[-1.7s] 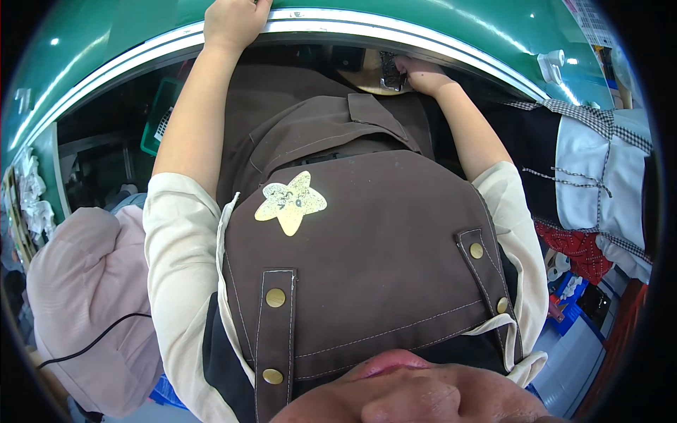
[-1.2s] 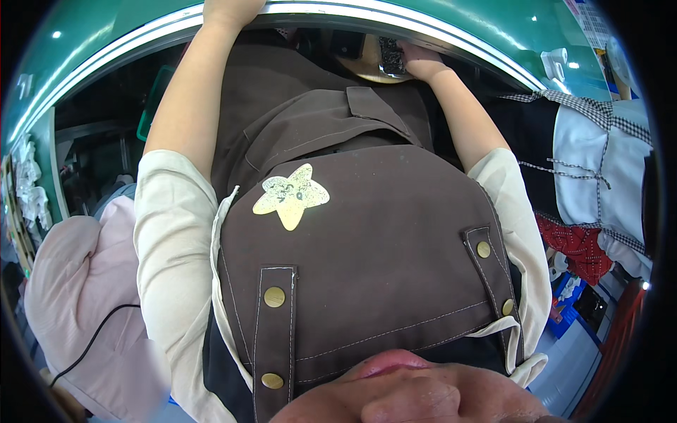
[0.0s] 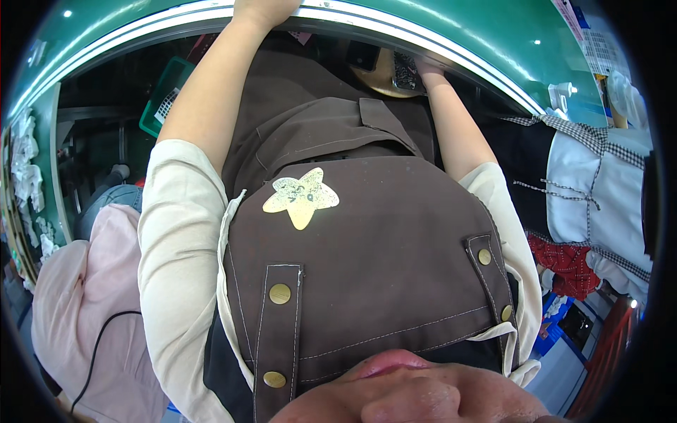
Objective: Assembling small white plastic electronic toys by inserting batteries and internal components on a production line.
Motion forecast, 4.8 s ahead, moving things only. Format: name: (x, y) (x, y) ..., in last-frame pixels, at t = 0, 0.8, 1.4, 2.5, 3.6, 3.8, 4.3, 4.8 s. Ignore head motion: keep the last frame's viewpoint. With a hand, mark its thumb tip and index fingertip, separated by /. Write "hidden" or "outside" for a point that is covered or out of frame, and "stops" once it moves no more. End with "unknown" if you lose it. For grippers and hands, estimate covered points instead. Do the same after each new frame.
right hand: (410, 39)/(421, 29) (429, 30)/(431, 25) (430, 29)/(428, 23) (430, 91)/(438, 82) (346, 88)/(344, 67) (344, 83)/(347, 70) (330, 47)/(362, 31) (337, 76)/(357, 47)

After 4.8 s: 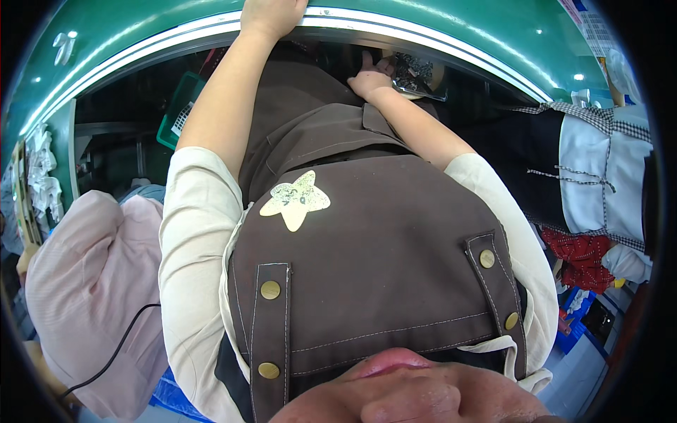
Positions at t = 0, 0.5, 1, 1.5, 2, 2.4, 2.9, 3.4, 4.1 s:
white plastic toy toilet: (64, 48) (64, 48) (64, 48) (64, 48) (64, 48) (64, 48) (64, 48) (64, 48) (73, 22)
black and gold battery: hidden hidden hidden hidden outside outside (332, 4) outside (100, 34)
left hand: outside outside outside outside/(305, 2) outside/(312, 4) outside/(310, 5) (331, 6)/(322, 5) outside (99, 34)/(93, 37)
right hand: (350, 79)/(366, 49) (351, 81)/(373, 50) (351, 86)/(371, 60) (354, 90)/(363, 86) (357, 84)/(376, 46) (355, 59)/(362, 45) (339, 100)/(320, 79) (326, 60)/(298, 24) (333, 46)/(309, 20)

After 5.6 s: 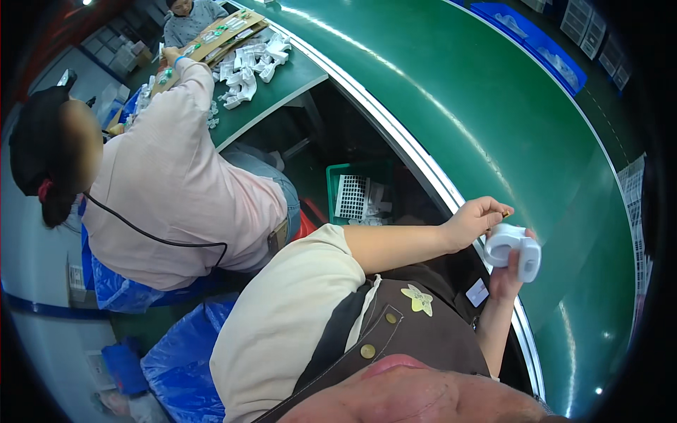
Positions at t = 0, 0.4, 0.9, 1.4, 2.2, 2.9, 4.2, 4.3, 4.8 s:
white plastic toy toilet: (513, 251) (516, 251) (529, 254) (537, 267) (526, 270) (517, 263) (510, 246) (506, 246) (504, 248)
black and gold battery: (505, 215) (511, 239) (512, 231) (506, 246) (486, 271) (490, 251) (479, 247) (481, 249) (495, 258)
black and gold battery: hidden hidden hidden hidden hidden hidden (491, 245) (494, 248) (505, 260)
left hand: (501, 237)/(502, 234) (504, 243)/(510, 240) (507, 241)/(513, 239) (503, 251)/(506, 246) (476, 260)/(494, 263) (483, 258)/(491, 236) (488, 239)/(500, 237) (488, 240)/(500, 239) (487, 286)/(509, 260)
right hand: (517, 250)/(526, 231) (515, 248)/(519, 233) (525, 254)/(515, 237) (527, 264)/(514, 240) (516, 255)/(500, 241) (515, 259)/(500, 238) (504, 251)/(491, 234) (505, 253)/(492, 235) (516, 265)/(505, 245)

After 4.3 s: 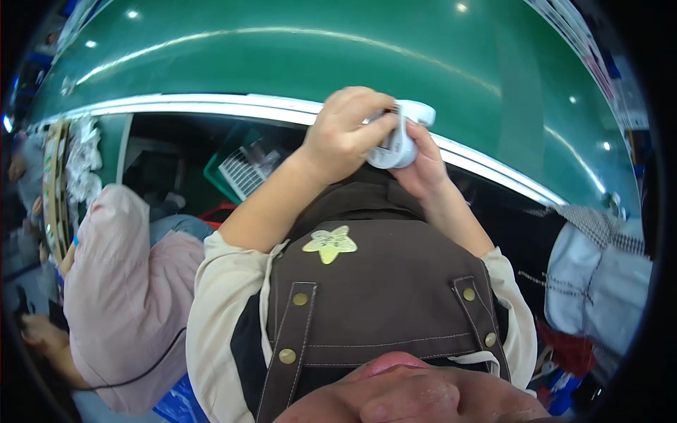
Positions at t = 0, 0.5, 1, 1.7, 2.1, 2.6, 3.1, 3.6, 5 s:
white plastic toy toilet: (398, 133) (422, 131) (443, 141) (468, 94) (400, 63) (440, 56) (461, 97) (446, 105) (487, 103)
black and gold battery: (386, 136) (407, 137) (434, 139) hidden hidden (406, 88) hidden hidden hidden
black and gold battery: (394, 130) (418, 133) (444, 137) hidden hidden (412, 86) hidden hidden hidden
left hand: (382, 127)/(394, 118) (419, 175)/(422, 132) (440, 184)/(456, 160) (365, 89)/(359, 64) (354, 90)/(355, 77) (358, 96)/(361, 83) (411, 100)/(421, 93) (433, 127)/(444, 110) (380, 100)/(379, 93)
right hand: (415, 121)/(387, 113) (439, 123)/(411, 111) (475, 139)/(444, 115) (476, 96)/(480, 70) (402, 76)/(409, 38) (442, 61)/(460, 38) (479, 93)/(457, 79) (463, 98)/(456, 82) (592, 262)/(607, 232)

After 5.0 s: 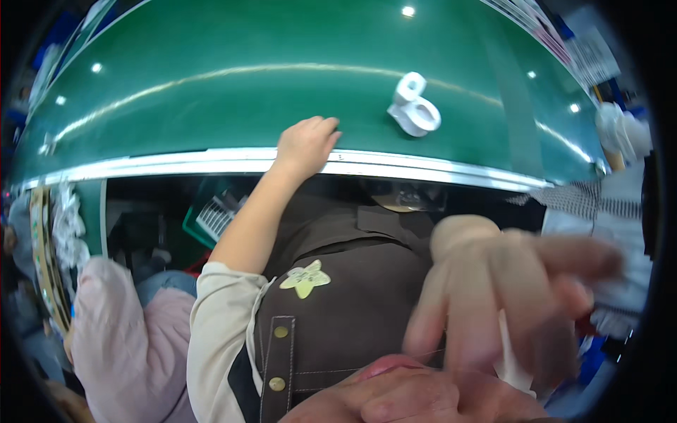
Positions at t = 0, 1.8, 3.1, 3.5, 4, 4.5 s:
black and gold battery: hidden hidden (321, 120) (326, 124) (327, 129) (331, 135)
left hand: (338, 134)/(336, 127) (340, 123)/(335, 112) (326, 126)/(328, 116) (322, 127)/(323, 114) (320, 127)/(320, 121) (323, 129)/(323, 127)
right hand: (572, 290)/(581, 280) (492, 362)/(508, 387) (325, 133)/(325, 115) (330, 130)/(323, 129) (332, 132)/(325, 136) (336, 136)/(328, 143)

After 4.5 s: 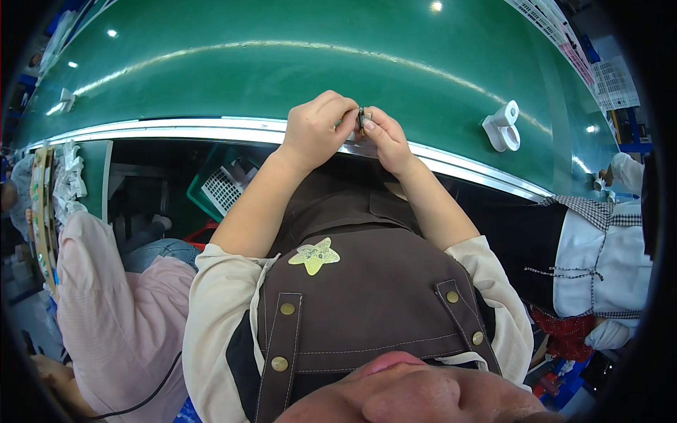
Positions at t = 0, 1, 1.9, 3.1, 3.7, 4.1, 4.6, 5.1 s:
black and gold battery: (361, 119) (369, 131) (365, 140) (381, 142) (331, 107) (324, 115) (326, 114) (338, 111)
black and gold battery: hidden hidden hidden (339, 136) (317, 106) (313, 119) stops
left hand: (353, 111)/(353, 109) (353, 129)/(358, 124) (348, 138)/(354, 135) (363, 140)/(368, 120) (330, 109)/(328, 104) (331, 117)/(327, 112) stops
right hand: (365, 121)/(355, 128) (369, 141)/(371, 145) (367, 151)/(371, 151) (389, 134)/(380, 153) (403, 130)/(386, 141) (500, 338)/(451, 351) (523, 359)/(486, 379) (528, 288)/(514, 285)

